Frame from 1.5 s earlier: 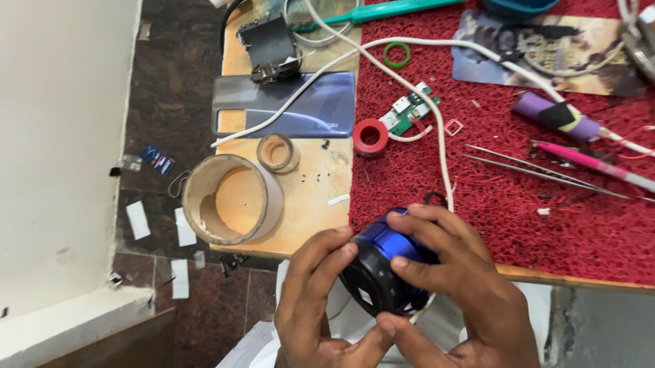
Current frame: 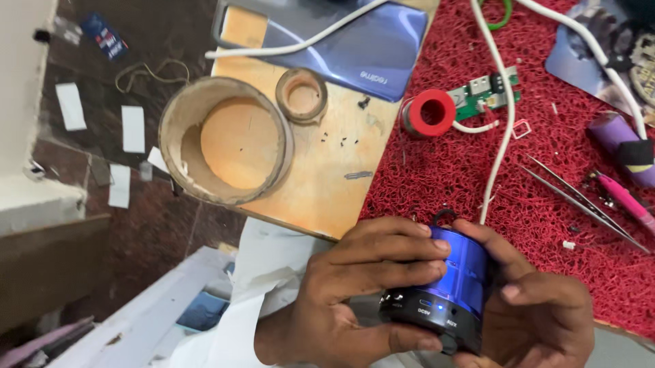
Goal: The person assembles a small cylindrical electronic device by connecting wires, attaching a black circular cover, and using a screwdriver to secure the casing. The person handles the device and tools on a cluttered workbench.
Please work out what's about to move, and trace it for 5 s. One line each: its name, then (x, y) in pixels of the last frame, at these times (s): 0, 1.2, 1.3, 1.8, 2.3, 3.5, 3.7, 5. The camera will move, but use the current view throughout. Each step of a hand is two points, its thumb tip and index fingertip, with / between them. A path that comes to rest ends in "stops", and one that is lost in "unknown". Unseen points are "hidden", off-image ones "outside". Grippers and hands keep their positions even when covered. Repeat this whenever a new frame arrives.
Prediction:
blue and black cylindrical speaker: (438, 289) (462, 279) (469, 281) (462, 275) (465, 270) (466, 276) (466, 270) (440, 266)
left hand: (431, 354)/(442, 269) (441, 292)/(454, 182) (441, 289)/(455, 183) (445, 283)/(436, 192) (454, 316)/(455, 176) (465, 322)/(450, 200) (464, 315)/(456, 185) (444, 301)/(387, 194)
right hand: (468, 355)/(511, 289) (521, 350)/(553, 207) (527, 347)/(556, 205) (502, 327)/(495, 198) (510, 320)/(542, 228) (503, 327)/(552, 252) (502, 318)/(553, 247) (473, 306)/(546, 253)

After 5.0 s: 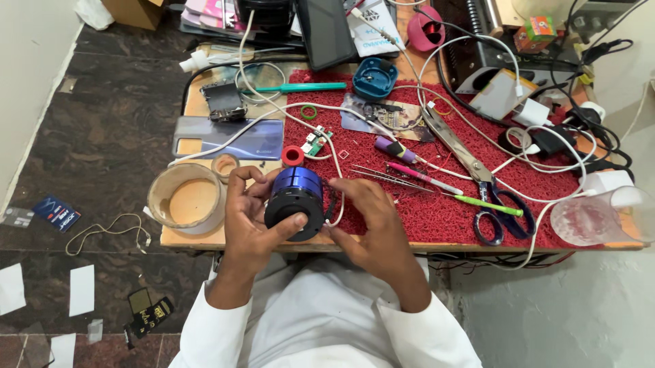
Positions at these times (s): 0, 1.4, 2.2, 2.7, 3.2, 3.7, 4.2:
blue and black cylindrical speaker: (296, 203) (301, 198) (314, 203) (316, 200) (311, 196) (314, 195) (317, 190)
left hand: (302, 218)/(264, 177) (308, 209)/(275, 185) (323, 202)/(299, 177) (325, 204)/(302, 175) (316, 198)/(299, 174) (317, 197)/(302, 176) (328, 190)/(309, 172)
right hand: (329, 233)/(332, 183) (358, 167)/(365, 144) (351, 209)/(371, 161) (505, 258)/(509, 244) (495, 249)/(501, 234) (466, 235)/(468, 225) (482, 229)/(486, 226)

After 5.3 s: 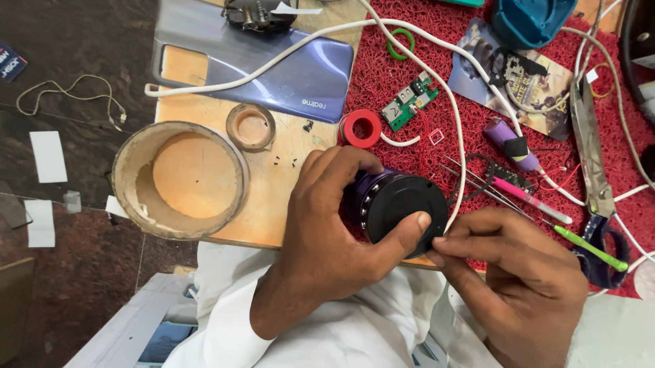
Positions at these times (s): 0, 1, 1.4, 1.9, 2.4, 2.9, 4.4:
green screwdriver: (589, 248) (577, 225) outside (638, 294) (591, 282) (575, 270) (480, 245)
right hand: (439, 256)/(445, 237) (585, 251)/(604, 233) outside (640, 331)/(645, 294) (550, 306)/(562, 274) (535, 299)/(540, 270) (520, 327)/(486, 277)

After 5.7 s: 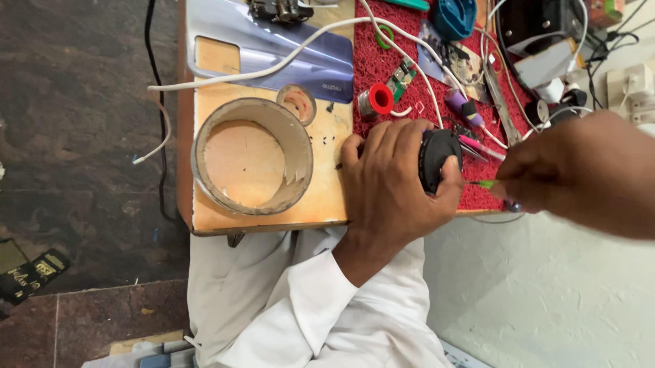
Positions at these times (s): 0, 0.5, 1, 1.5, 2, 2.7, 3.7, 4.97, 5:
blue and black cylindrical speaker: (435, 160) (443, 161) (439, 174) (438, 179) (447, 196) (456, 195) (455, 194) (446, 197) (445, 196)
green screwdriver: (488, 185) (491, 183) (473, 195) (474, 205) (491, 220) (490, 232) (482, 219) (433, 214) (430, 213)
left hand: (448, 164)/(427, 131) (453, 163)/(427, 130) (453, 177)/(433, 142) (451, 182)/(435, 151) (451, 202)/(447, 164) (464, 197)/(455, 163) (465, 196)/(456, 161) (457, 199)/(441, 155) (456, 199)/(439, 156)
right hand: (515, 201)/(509, 187) (515, 189)/(490, 183) (527, 204)/(507, 180) (521, 216)/(507, 205) (473, 231)/(474, 217) (499, 249)/(494, 227) (501, 242)/(494, 222) (462, 219)/(446, 209) (460, 219)/(446, 208)

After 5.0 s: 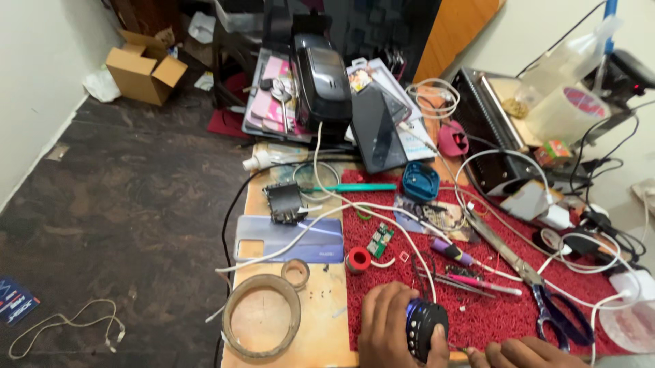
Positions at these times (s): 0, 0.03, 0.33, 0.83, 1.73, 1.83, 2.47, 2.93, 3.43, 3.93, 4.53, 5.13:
blue and black cylindrical speaker: (425, 329) (425, 328) (426, 330) (428, 339) (432, 342) (434, 342) (427, 338) stops
green screwdriver: (468, 351) (466, 350) (466, 350) (468, 360) outside outside outside outside outside (461, 367) (462, 366) outside
left hand: (436, 329)/(409, 293) (437, 329)/(410, 293) (435, 332)/(411, 299) (440, 341)/(414, 302) (444, 343)/(419, 305) (445, 343)/(421, 305) (439, 338)/(417, 303) stops
right hand: (504, 354)/(478, 342) (503, 354)/(478, 341) (497, 346)/(472, 331) outside/(484, 361) outside outside outside outside outside/(478, 359) outside outside outside

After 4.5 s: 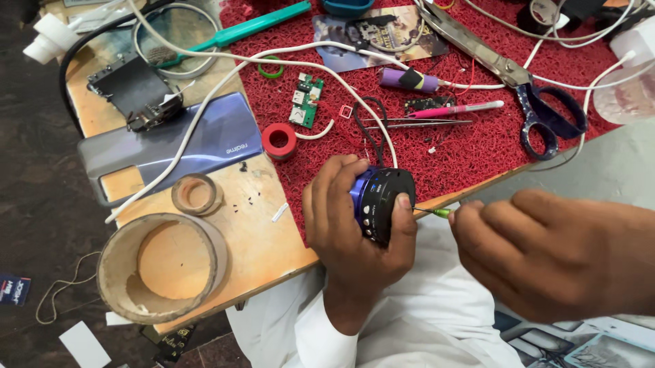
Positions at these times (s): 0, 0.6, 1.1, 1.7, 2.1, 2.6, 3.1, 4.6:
blue and black cylindrical speaker: (383, 204) (382, 207) (374, 204) (369, 194) (345, 206) (347, 202) (343, 208) (348, 217)
green screwdriver: (442, 213) (433, 216) (491, 188) (587, 169) (568, 180) (617, 146) hidden (566, 117)
large scissors with dark blue handles: (514, 75) (514, 75) (514, 75) (514, 75) (513, 82) (517, 81) (497, 90) (503, 83)
pink and white pen: (455, 109) (455, 109) (455, 109) (455, 109) (455, 109) (455, 109) (455, 109) (503, 51)
left hand: (403, 198)/(362, 162) (400, 201)/(360, 167) (386, 197)/(348, 165) (371, 195)/(340, 163) (366, 212)/(329, 179) (378, 211)/(315, 185) (375, 222)/(313, 185) (383, 228)/(320, 194)
right hand: (489, 254)/(471, 220) (450, 224)/(452, 228) (484, 207)/(466, 180) (539, 160)/(544, 149) (533, 174)/(551, 151) (577, 132)/(583, 130) (578, 122)/(574, 120) (516, 115)/(527, 98)

